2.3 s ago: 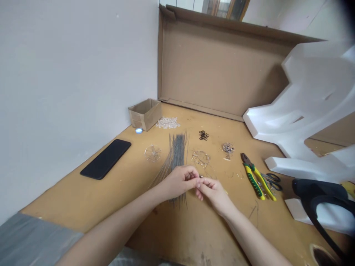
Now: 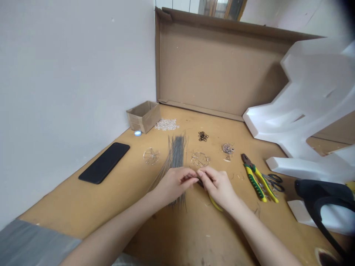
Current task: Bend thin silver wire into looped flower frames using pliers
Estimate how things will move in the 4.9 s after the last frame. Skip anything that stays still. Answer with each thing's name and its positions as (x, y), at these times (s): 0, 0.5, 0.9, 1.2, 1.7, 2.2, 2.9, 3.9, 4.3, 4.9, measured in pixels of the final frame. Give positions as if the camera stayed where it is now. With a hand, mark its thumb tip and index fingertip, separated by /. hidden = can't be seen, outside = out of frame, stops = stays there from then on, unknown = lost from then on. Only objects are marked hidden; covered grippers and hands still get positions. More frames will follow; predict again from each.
looped silver wire flower frame: (151, 157) (151, 157) (151, 157) (151, 157) (151, 157) (151, 157) (151, 157) (158, 155) (195, 182) (196, 189)
short curved silver wire piece: (197, 175) (196, 174) (197, 170) (196, 168) (197, 164) (197, 163) (198, 171) (204, 160) (206, 159) (200, 167)
left hand: (196, 179)/(197, 181) (198, 178)/(195, 183) (198, 182)/(198, 177) (195, 174)/(195, 180) (192, 167)/(192, 171) (193, 167)/(193, 172) (191, 167)/(193, 169) (157, 147)/(156, 150) (197, 172)/(195, 174) (196, 178)/(194, 181)
right hand: (200, 173)/(196, 178) (200, 175)/(193, 178) (200, 170)/(195, 173) (201, 168)/(194, 171) (201, 170)/(199, 176) (201, 169)/(203, 181) (204, 169)/(202, 171) (212, 163)/(210, 164) (215, 162)/(211, 161) (207, 171)/(200, 171)

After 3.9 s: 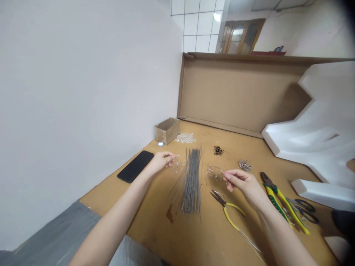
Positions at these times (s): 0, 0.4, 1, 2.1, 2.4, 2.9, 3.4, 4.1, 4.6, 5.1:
looped silver wire flower frame: (177, 164) (210, 192) (211, 199) (211, 200) (211, 199) (210, 197) (208, 197) stops
short curved silver wire piece: (219, 171) (221, 171) (214, 178) (213, 183) (214, 183) (214, 180) stops
left hand: (177, 157)/(176, 159) (212, 181)/(209, 184) (211, 187)/(209, 190) (211, 188)/(208, 190) (212, 188)/(207, 188) (212, 186)/(210, 187) (212, 185)/(210, 188) (212, 184)/(209, 189) stops
right hand: (225, 174)/(224, 176) (229, 173)/(225, 173) (221, 181)/(215, 182) (220, 184)/(215, 185) (220, 185)/(214, 187) (222, 184)/(216, 185) (221, 184)/(216, 186) (220, 184)/(215, 187) (220, 184)/(215, 186) (219, 183)/(215, 184)

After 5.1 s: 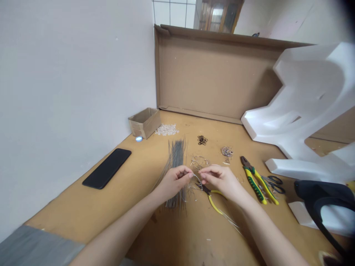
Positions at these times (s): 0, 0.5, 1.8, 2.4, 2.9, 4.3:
left hand: (194, 175)/(192, 179) (193, 176)/(193, 179) (199, 188)/(199, 188) (198, 182)/(201, 187) (197, 181)/(196, 182) (197, 183)/(198, 187)

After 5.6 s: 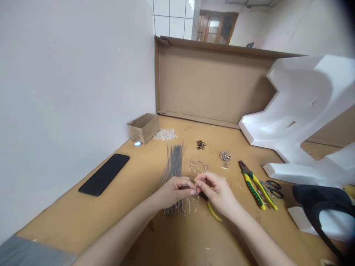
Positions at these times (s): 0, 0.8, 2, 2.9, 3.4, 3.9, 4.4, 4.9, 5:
left hand: (197, 193)/(199, 195) (198, 196)/(200, 197) (195, 193)/(199, 185) (198, 194)/(199, 198) (198, 194)/(198, 199) (197, 193)/(196, 199) (199, 194)/(199, 193) (194, 179)/(202, 187) (194, 178)/(201, 186)
right hand: (198, 182)/(196, 185) (197, 182)/(196, 186) (198, 184)/(194, 187) (199, 183)/(197, 187) (200, 185)/(197, 188) (199, 189)/(195, 192) (198, 181)/(197, 184) (201, 175)/(201, 177) (201, 175)/(202, 177)

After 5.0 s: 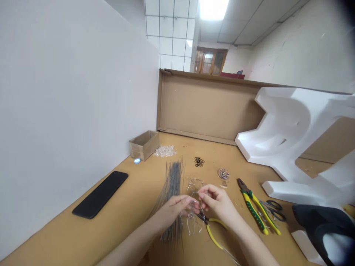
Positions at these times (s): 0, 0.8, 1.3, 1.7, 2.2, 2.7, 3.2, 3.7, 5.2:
yellow-handled needle-nose pliers: (207, 221) (207, 221) (207, 221) (207, 221) (207, 221) (207, 221) (207, 221) (207, 221) (211, 228)
looped silver wire flower frame: (195, 219) (193, 218) (193, 220) (189, 217) (188, 212) (189, 212) (189, 214) (189, 220) (184, 227)
short curved silver wire piece: (195, 194) (194, 195) (193, 195) (191, 198) (190, 200) (191, 199) hidden hidden hidden
left hand: (192, 197)/(199, 206) (197, 212)/(199, 210) (196, 206)/(199, 212) (192, 199)/(194, 210) (189, 194)/(192, 201) (191, 196)/(195, 206) (191, 200)/(192, 206) (193, 207)/(193, 209) (193, 215)/(193, 219)
right hand: (199, 193)/(199, 195) (197, 195)/(198, 197) (197, 196)/(198, 198) (195, 197)/(194, 199) (192, 205)/(192, 204) (194, 203)/(193, 203) (193, 203)/(192, 204) (194, 202)/(194, 205) (222, 241)/(213, 226)

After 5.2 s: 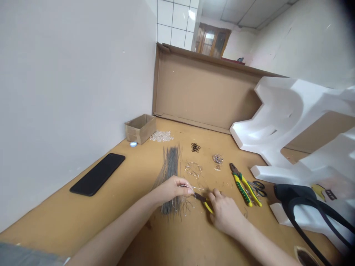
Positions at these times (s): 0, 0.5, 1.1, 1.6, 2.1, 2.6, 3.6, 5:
yellow-handled needle-nose pliers: (206, 202) (214, 199) (211, 201) (212, 202) (214, 205) (214, 205) (209, 198) hidden
looped silver wire flower frame: (185, 202) (184, 204) (184, 206) (185, 206) (187, 205) (187, 205) (181, 197) (194, 187)
left hand: (193, 192)/(193, 195) (193, 193)/(192, 195) (193, 194)/(190, 197) (194, 196)/(190, 198) (194, 195)/(191, 197) (194, 195)/(191, 197) (189, 181)/(190, 186) (190, 177)/(190, 178)
right hand: (215, 212)/(208, 201) (222, 210)/(211, 203) (222, 211)/(211, 207) (224, 211)/(213, 208) (225, 215)/(221, 214) (223, 215)/(221, 214) (209, 206)/(208, 193) (199, 187)/(198, 179)

